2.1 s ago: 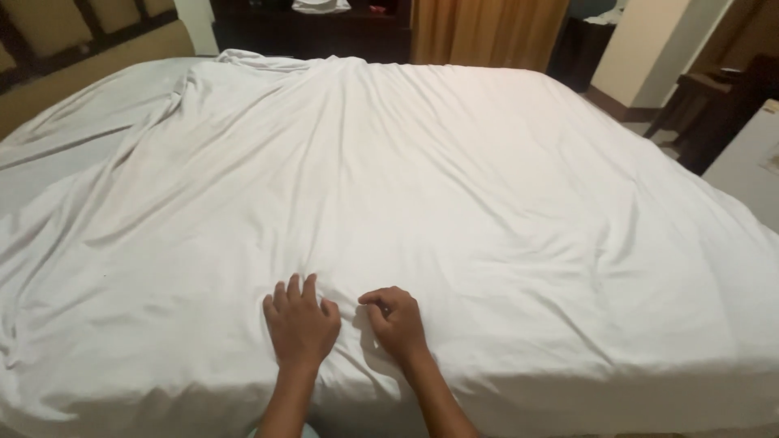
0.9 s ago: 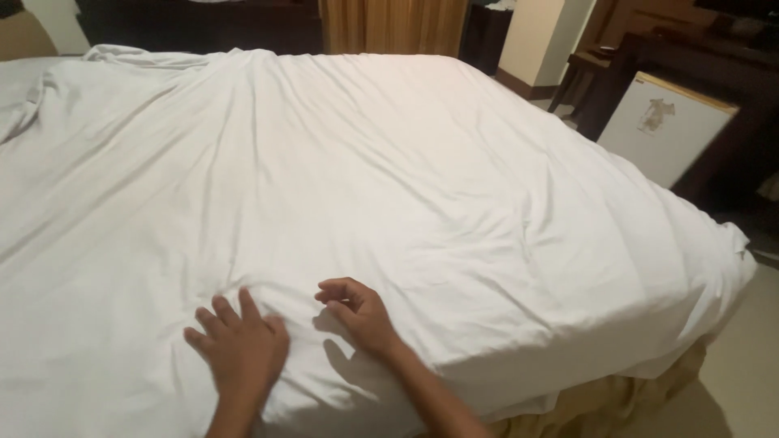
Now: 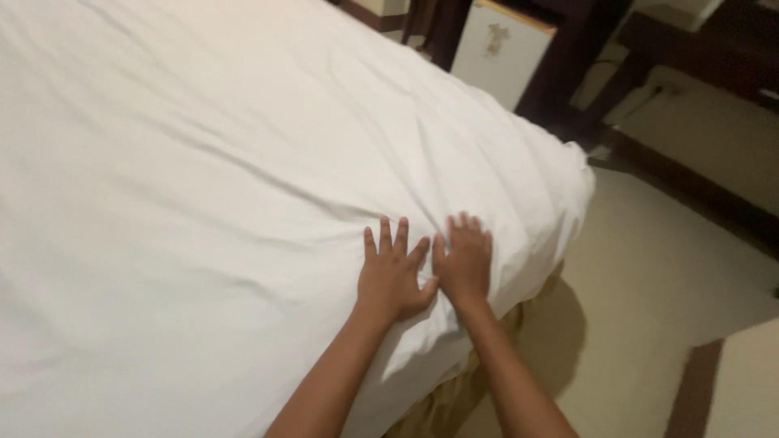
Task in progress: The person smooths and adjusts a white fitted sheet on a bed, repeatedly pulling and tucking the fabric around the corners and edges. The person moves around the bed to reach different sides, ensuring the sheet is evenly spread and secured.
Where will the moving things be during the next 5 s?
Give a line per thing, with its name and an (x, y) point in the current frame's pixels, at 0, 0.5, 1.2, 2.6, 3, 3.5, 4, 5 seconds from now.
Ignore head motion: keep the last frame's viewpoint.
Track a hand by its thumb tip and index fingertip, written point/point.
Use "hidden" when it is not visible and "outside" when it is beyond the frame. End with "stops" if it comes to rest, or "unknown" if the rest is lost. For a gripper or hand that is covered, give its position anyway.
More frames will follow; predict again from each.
white bed sheet: (195, 170) (236, 159) (196, 167) (307, 142) (309, 135) (290, 117) (303, 105) (310, 123)
left hand: (435, 281)/(424, 234) (417, 268)/(423, 233) (399, 266)/(412, 259) (487, 200)/(474, 166) (492, 190)/(486, 163) (486, 182)/(482, 153) (496, 177)/(495, 156) (500, 181)/(501, 159)
right hand: (440, 236)/(456, 216) (455, 234)/(450, 228) (439, 245)/(437, 233) (507, 186)/(538, 173) (507, 190)/(537, 179) (509, 176)/(532, 167) (516, 176)/(536, 168) (533, 170)/(558, 159)

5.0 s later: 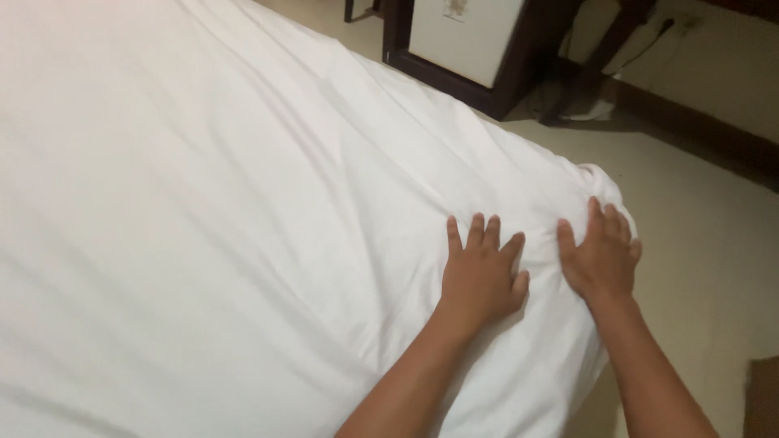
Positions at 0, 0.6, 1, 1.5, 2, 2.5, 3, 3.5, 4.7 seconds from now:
white bed sheet: (213, 219) (220, 214) (264, 216) (268, 195) (235, 209) (354, 184) (339, 185) (336, 195) (329, 181)
left hand: (522, 274)/(516, 231) (529, 269)/(512, 223) (570, 220)/(540, 172) (561, 189)/(540, 161) (564, 176)/(555, 157) (610, 187)/(602, 185) (626, 212)/(613, 219) (617, 236)/(610, 238) (619, 213)/(606, 196)
right hand: (562, 223)/(596, 199) (588, 190)/(602, 180) (596, 181)/(585, 192) (578, 190)/(577, 188) (597, 181)/(593, 172) (649, 202)/(640, 210) (638, 247)/(628, 256) (635, 252)/(628, 266) (630, 232)/(622, 224)

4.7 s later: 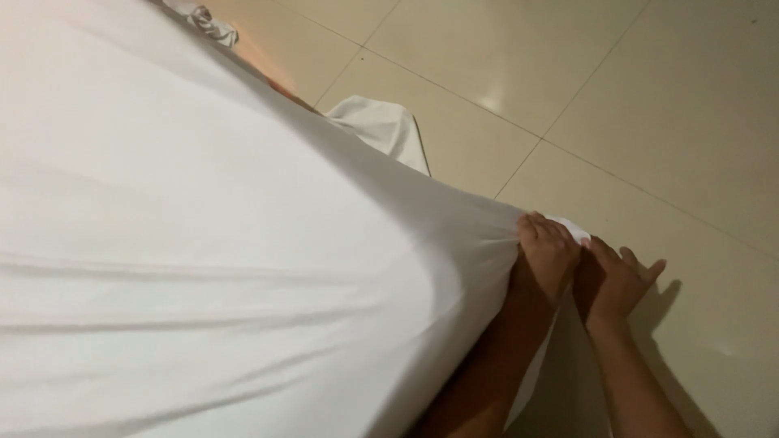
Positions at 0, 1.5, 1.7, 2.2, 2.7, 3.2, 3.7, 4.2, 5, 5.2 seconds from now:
white bed sheet: (183, 243) outside outside outside outside outside outside outside outside outside
left hand: (561, 238)/(543, 216) outside/(159, 422) outside outside outside outside outside outside outside outside
right hand: (597, 254)/(589, 243) (220, 367)/(238, 307) (181, 372)/(197, 316) (199, 360)/(203, 323) (173, 396)/(182, 357) (170, 408)/(172, 387) (207, 377)/(207, 365) (221, 367)/(227, 355) outside outside

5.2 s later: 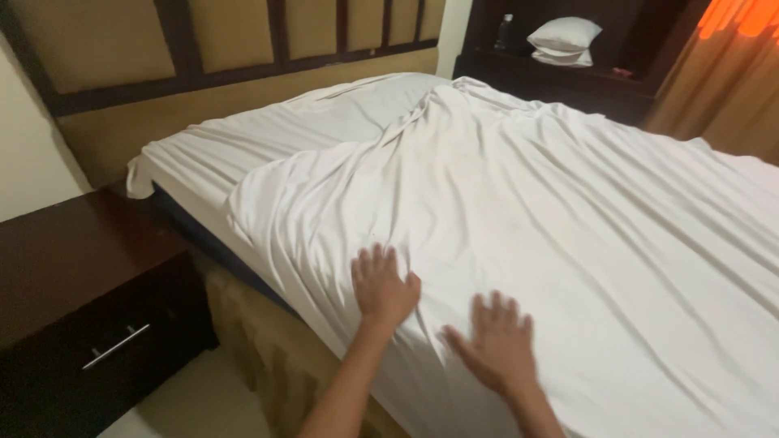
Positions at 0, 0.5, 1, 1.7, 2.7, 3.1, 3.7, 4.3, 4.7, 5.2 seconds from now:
white bed sheet: (548, 243) (511, 242) (477, 232) (469, 226) (452, 230) (438, 221) (410, 220) (426, 225) (439, 225) (473, 222)
left hand: (410, 273)/(388, 246) (373, 264)/(363, 252) (328, 246)/(303, 224) (302, 225)/(273, 213) (289, 230)/(262, 210) (276, 226)/(250, 209) (249, 231)/(205, 251) (318, 240)/(318, 221) (325, 256)/(326, 231) (351, 269)/(364, 249)
right hand: (448, 329)/(480, 295) (415, 317)/(417, 301) (427, 318)/(432, 302) (381, 298)/(391, 269) (352, 283)/(368, 260) (305, 271)/(328, 235) (306, 260)/(313, 232) (344, 240)/(334, 205) (363, 235)/(358, 223) (390, 275)/(386, 266)

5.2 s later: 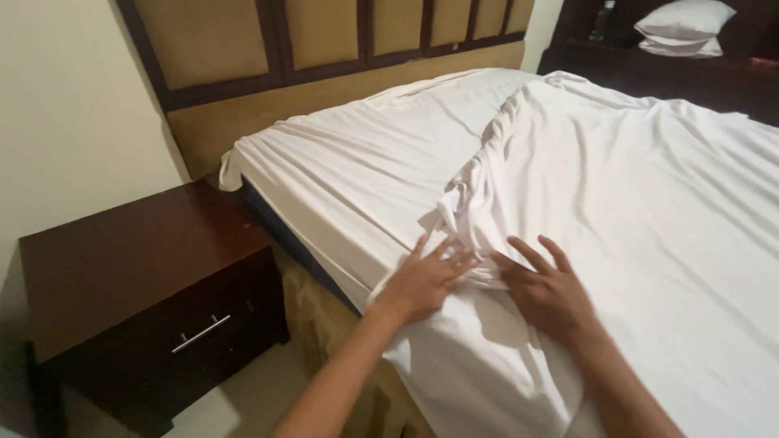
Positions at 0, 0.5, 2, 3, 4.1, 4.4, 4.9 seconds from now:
white bed sheet: (627, 237) (667, 259) (665, 256) (662, 249) (654, 250) (658, 258) (600, 261)
left hand: (463, 279)/(475, 257) (574, 353)/(575, 347) (556, 271)/(550, 282) (573, 269)/(566, 265) (557, 238)/(559, 235) (551, 285)/(542, 271) (307, 325)/(297, 306)
right hand: (507, 289)/(502, 279) (593, 312)/(588, 301) (667, 301)/(663, 288) (640, 282)/(647, 272) (601, 296)/(618, 263) (563, 337)/(565, 288) (387, 359)/(370, 312)

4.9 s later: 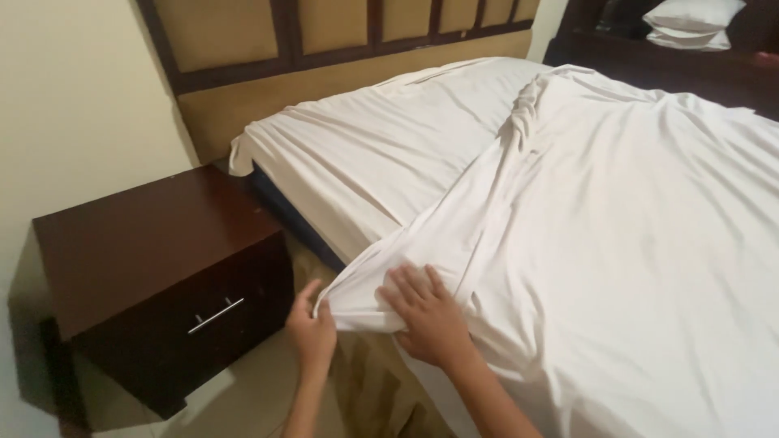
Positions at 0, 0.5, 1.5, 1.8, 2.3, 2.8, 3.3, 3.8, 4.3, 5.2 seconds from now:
white bed sheet: (602, 243) (582, 241) (619, 247) (633, 246) (648, 248) (653, 249) (636, 244) (678, 259) (675, 265) (769, 282)
left hand: (322, 301)/(313, 283) (251, 294)/(264, 293) (492, 321)/(500, 294) (555, 363)/(551, 307) (584, 365)/(585, 375) (623, 429)/(592, 394) (607, 393)/(608, 389) (682, 428)/(631, 376) outside/(726, 386) (678, 385)/(646, 340)
right hand: (400, 332)/(384, 288) (308, 345)/(301, 313) (524, 308)/(518, 289) (639, 346)/(631, 323) (689, 372)/(682, 355) (706, 376)/(691, 365) (690, 380)/(679, 374) (713, 371)/(689, 364) outside outside/(728, 377)

